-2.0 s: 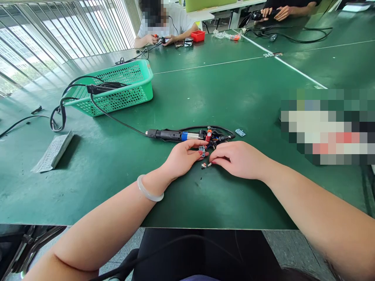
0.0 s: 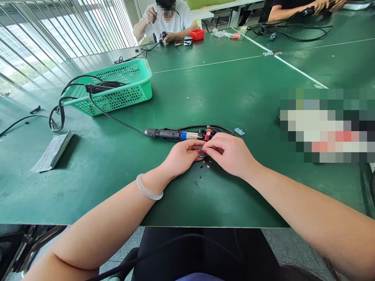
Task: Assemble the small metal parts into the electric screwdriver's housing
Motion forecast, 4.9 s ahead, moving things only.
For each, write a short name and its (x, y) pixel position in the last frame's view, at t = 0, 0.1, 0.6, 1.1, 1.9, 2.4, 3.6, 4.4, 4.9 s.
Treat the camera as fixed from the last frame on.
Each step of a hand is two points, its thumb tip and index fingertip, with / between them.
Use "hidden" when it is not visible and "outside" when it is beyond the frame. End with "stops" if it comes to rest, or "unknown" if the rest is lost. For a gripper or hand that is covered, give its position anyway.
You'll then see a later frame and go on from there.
left hand: (204, 152)/(209, 145) (204, 152)/(209, 145) (201, 152)/(208, 144) (205, 155)/(208, 145) (204, 157)/(204, 143) (206, 154)/(203, 139) (204, 153)/(206, 143) (201, 154)/(210, 147) (203, 152)/(208, 146)
right hand: (206, 148)/(203, 151) (207, 148)/(203, 151) (210, 144)/(207, 147) (208, 148)/(207, 149) (206, 150)/(201, 148) (207, 148)/(201, 147) (210, 148)/(207, 150) (212, 143)/(208, 148) (212, 144)/(208, 149)

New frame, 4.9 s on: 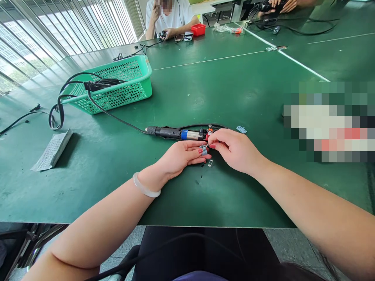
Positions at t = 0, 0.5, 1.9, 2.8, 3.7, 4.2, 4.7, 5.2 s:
left hand: (204, 151)/(209, 144) (206, 153)/(212, 146) (205, 154)/(212, 145) (204, 152)/(207, 146) (199, 153)/(202, 139) (198, 151)/(201, 141) (203, 151)/(209, 144) (208, 153)/(210, 145)

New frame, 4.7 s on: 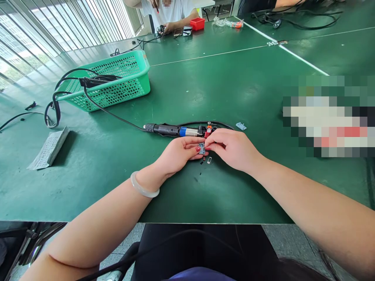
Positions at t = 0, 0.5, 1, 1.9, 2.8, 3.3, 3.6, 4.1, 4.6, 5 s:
small gray switch housing: (202, 148) (202, 146) (202, 146) (204, 145) (203, 143) (201, 140) (201, 143) (203, 149) (204, 149) (205, 152)
small copper contact: (204, 159) (204, 159) (204, 159) (204, 159) (204, 159) (205, 160) (206, 160) (207, 161) (206, 148) hidden
left hand: (202, 148)/(208, 141) (207, 150)/(209, 142) (205, 150)/(202, 138) (205, 149)/(207, 132) (206, 146)/(206, 131) (201, 142)/(204, 133) (201, 144)/(205, 134) (202, 152)/(205, 144) stops
right hand: (210, 143)/(206, 149) (209, 145)/(207, 148) (209, 144)/(208, 149) (209, 143)/(210, 145) (210, 139)/(210, 143) (192, 161)/(189, 154) (204, 163)/(195, 165) (208, 162)/(206, 159) (210, 146)/(207, 151) (207, 146)/(201, 149)

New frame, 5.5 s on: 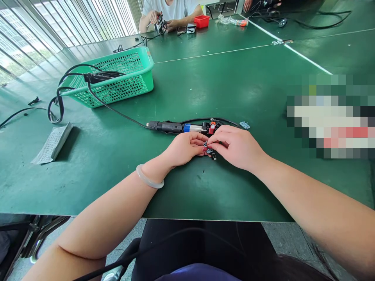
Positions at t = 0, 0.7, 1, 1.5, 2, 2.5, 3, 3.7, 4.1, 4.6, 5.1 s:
left hand: (208, 150)/(211, 144) (208, 150)/(212, 144) (206, 152)/(213, 144) (208, 150)/(212, 143) (210, 150)/(210, 142) (208, 148)/(207, 140) stops
right hand: (211, 143)/(208, 146) (214, 140)/(207, 144) (213, 142)/(208, 146) (215, 141)/(212, 146) (209, 145)/(213, 151) (215, 155)/(215, 156) (209, 155)/(209, 160) (211, 165)/(205, 164) (210, 162)/(209, 165) (210, 158)/(210, 164) (210, 159)/(209, 164)

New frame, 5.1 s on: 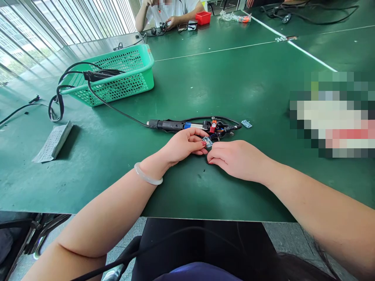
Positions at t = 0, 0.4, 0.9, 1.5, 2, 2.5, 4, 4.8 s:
small gray switch housing: (207, 143) (210, 146) (208, 146) (208, 147) (208, 146) (207, 146) (212, 144) (215, 147)
left hand: (206, 145)/(207, 138) (207, 148)/(212, 142) (207, 149)/(212, 143) (206, 147)/(212, 142) (205, 148)/(212, 142) (205, 148)/(212, 141) (211, 141)/(210, 142) (215, 150)/(215, 143)
right hand: (211, 158)/(210, 164) (219, 144)/(214, 150) (222, 140)/(212, 149) (221, 138)/(215, 147) (219, 142)/(213, 148) (221, 140)/(214, 148) (213, 147)/(215, 153) (220, 146)/(217, 151)

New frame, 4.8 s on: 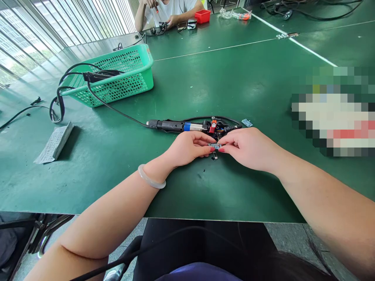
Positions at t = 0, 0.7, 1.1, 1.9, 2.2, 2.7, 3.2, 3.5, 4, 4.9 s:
rectangular metal clip: (216, 156) (216, 156) (216, 156) (216, 156) (216, 156) (216, 156) (216, 159) (217, 161) (217, 165) (215, 147)
right hand: (220, 146)/(217, 150) (217, 159)/(213, 158) (216, 156)/(215, 161) (225, 144)/(229, 153) (223, 144)/(221, 150) (222, 154)/(221, 156) (217, 155)/(215, 160) (218, 158)/(217, 166) (224, 159)/(223, 165) (220, 142)/(219, 147)

